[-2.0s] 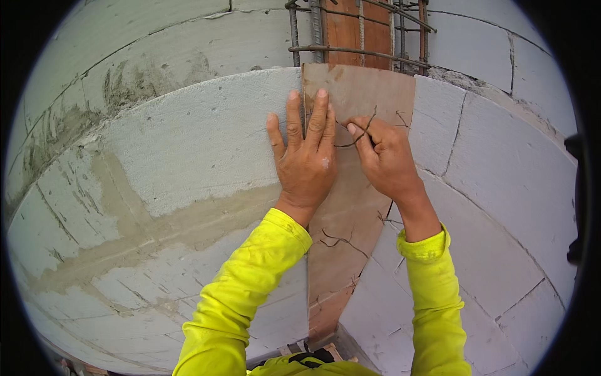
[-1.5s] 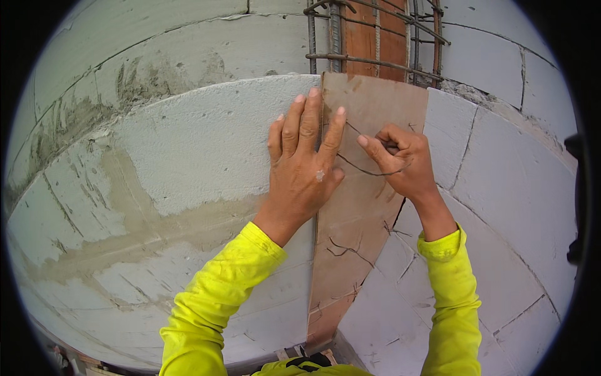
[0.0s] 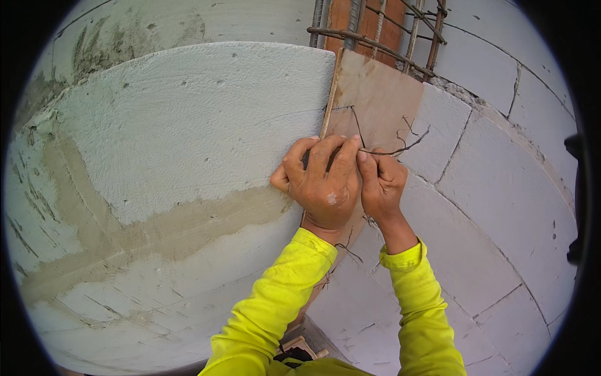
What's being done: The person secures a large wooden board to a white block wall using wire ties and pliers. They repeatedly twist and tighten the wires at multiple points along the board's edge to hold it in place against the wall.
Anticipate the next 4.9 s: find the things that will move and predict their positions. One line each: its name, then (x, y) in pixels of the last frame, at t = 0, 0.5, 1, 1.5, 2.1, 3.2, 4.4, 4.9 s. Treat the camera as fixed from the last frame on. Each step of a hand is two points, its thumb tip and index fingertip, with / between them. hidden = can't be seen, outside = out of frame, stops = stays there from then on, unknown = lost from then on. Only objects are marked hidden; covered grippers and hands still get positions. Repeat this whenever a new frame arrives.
large plywood board: (362, 160) (343, 203) (337, 188) (341, 176) (338, 183) (339, 174) (355, 206) (347, 203)
twisted wire tie: (371, 150) (349, 124) (341, 124) (342, 114) (340, 113) (340, 115) hidden hidden
left hand: (348, 149)/(353, 133) (336, 126)/(352, 110) (324, 127)/(329, 112) (324, 131)/(330, 118) (325, 129)/(332, 118) (329, 132)/(337, 128) (330, 141)/(316, 128) unknown
right hand: (356, 153)/(366, 170) (357, 171)/(370, 179) (349, 119)/(350, 105) (400, 140)/(404, 125) (415, 118)/(406, 118) (413, 130)/(409, 118) (353, 164)/(363, 160) unknown

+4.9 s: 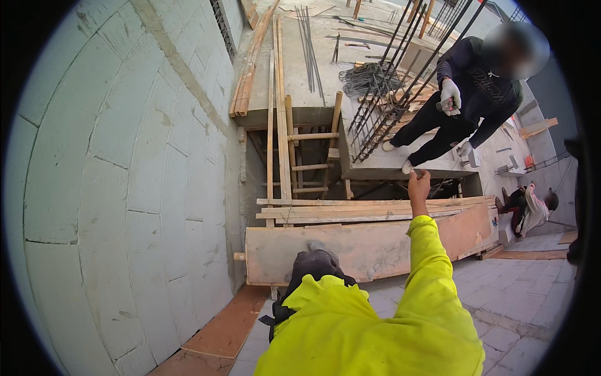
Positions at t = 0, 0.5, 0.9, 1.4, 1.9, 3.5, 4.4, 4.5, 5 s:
pliers with black and orange handles: hidden hidden (395, 115) (265, 283) (231, 322) (216, 336) (239, 353) (239, 354) (230, 354)
right hand: (408, 170)/(417, 169) (438, 138)/(430, 123) (391, 121)/(391, 124) (282, 287)/(265, 282) (243, 327)/(234, 321) (222, 345)/(221, 340) (232, 359)/(235, 364) (230, 358)/(233, 365) (225, 363)/(237, 363)

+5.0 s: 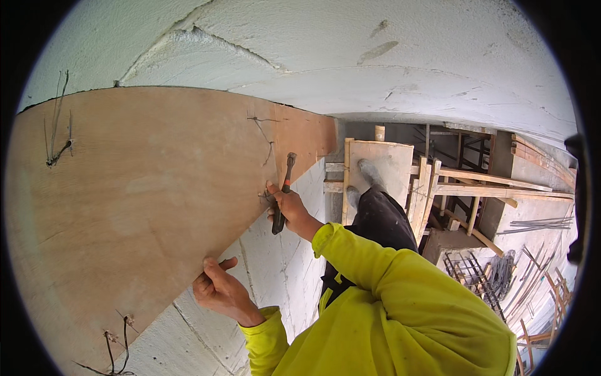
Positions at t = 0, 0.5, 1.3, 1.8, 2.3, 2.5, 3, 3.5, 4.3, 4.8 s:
pliers with black and orange handles: (285, 188) (286, 162) (282, 139) (285, 159) (289, 157) (327, 171) (327, 208) (338, 189) (312, 175) (335, 179)
large plywood board: (141, 197) (148, 196) (144, 195) (139, 201) (138, 198) (132, 212) (136, 231) (130, 232) (125, 243) (125, 243)
left hand: (203, 257)/(215, 259) (202, 262)/(214, 257) (200, 261)/(215, 259) (205, 260)/(225, 266) (205, 254)/(236, 260) (205, 251)/(233, 254) (203, 247)/(228, 245) (205, 247)/(228, 243) (264, 211)/(271, 205) (271, 190)/(271, 188)
right hand: (268, 184)/(271, 196) (285, 178)/(288, 170) (273, 155)/(271, 146) (280, 172)/(282, 161) (287, 171)/(290, 157) (322, 188)/(322, 172) (333, 225)/(322, 211) (345, 204)/(336, 192) (339, 185)/(310, 165) (355, 191)/(327, 170)

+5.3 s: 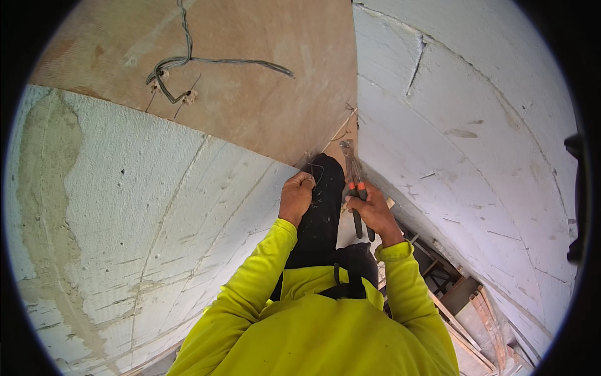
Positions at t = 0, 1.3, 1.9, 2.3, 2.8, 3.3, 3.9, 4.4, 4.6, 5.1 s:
pliers with black and orange handles: (356, 186) (290, 186) (314, 208) (362, 189) (349, 159) (324, 162) (345, 181) (341, 180) (340, 187) (332, 190)
left hand: (311, 180)/(315, 183) (294, 163)/(302, 160) (306, 186)/(318, 195) (319, 171)/(317, 172) (306, 169)/(312, 177) (319, 174)/(315, 177) (307, 169)/(323, 168) (313, 169)/(323, 175) (309, 173)/(326, 185) (289, 156)/(299, 166)
right hand: (346, 198)/(345, 185) (313, 163)/(319, 170) (333, 222)/(337, 195) (349, 207)/(351, 192) (333, 168)/(339, 160) (320, 173)/(321, 162) (354, 195)/(352, 187) (349, 194)/(342, 183) (342, 203)/(338, 193) (336, 212)/(335, 194)

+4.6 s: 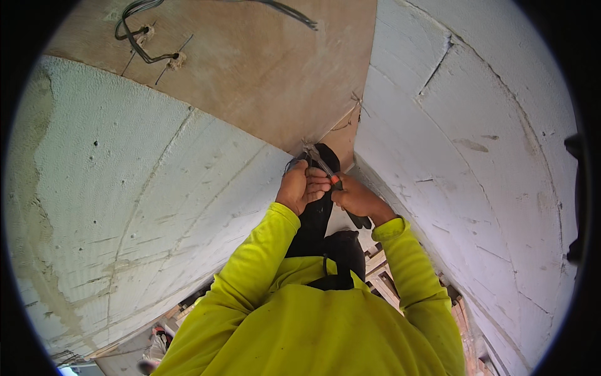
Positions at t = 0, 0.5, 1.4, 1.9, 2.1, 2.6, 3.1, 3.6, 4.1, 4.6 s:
pliers with black and orange handles: (333, 180) (325, 182) (342, 178) (337, 181) (338, 178) (340, 178) (335, 175) (327, 177) (340, 215) (322, 209)
twisted wire tie: (306, 148) (303, 147) (310, 148) (306, 146) (308, 146) (308, 145) (306, 145) (306, 145) (314, 161) (311, 159)
left hand: (302, 160)/(319, 175) (284, 140)/(293, 152) (333, 152)/(331, 157) (329, 148)/(335, 160) (328, 151)/(333, 157) (332, 154)/(334, 160) (326, 149)/(331, 158) (309, 139)/(315, 148) (308, 154)/(311, 152) (293, 186)/(301, 201)
right hand: (333, 197)/(331, 185) (327, 205)/(327, 186) (355, 206)/(359, 184) (345, 212)/(346, 205) (355, 211)/(364, 182) (347, 212)/(355, 186) (353, 213)/(352, 186) (335, 213)/(330, 197) (337, 245)/(334, 228) (332, 242)/(329, 232)

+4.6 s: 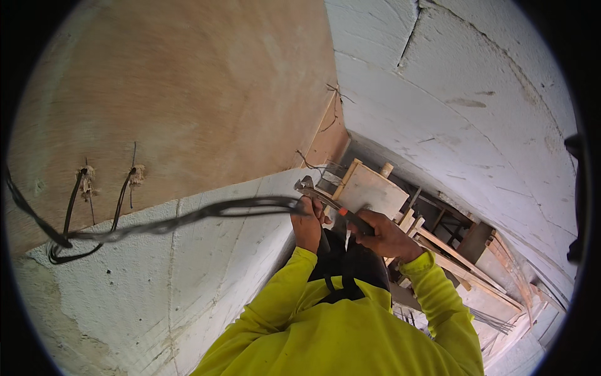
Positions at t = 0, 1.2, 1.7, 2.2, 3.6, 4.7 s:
pliers with black and orange handles: (340, 210) (303, 191) (308, 185) (316, 191) (312, 198) (319, 194)
twisted wire tie: (311, 164) (291, 160) (289, 163) (290, 159) (293, 157) (294, 155)
left hand: (303, 197)/(317, 209) (310, 182)/(300, 181) (319, 172)/(307, 172) (312, 164)/(320, 178) (308, 174)/(313, 181) (313, 168)/(318, 177)
right hand: (360, 238)/(354, 230) (308, 226)/(300, 217) (311, 215)/(313, 197) (326, 223)/(322, 217) (320, 221)/(310, 215) (325, 222)/(323, 228)

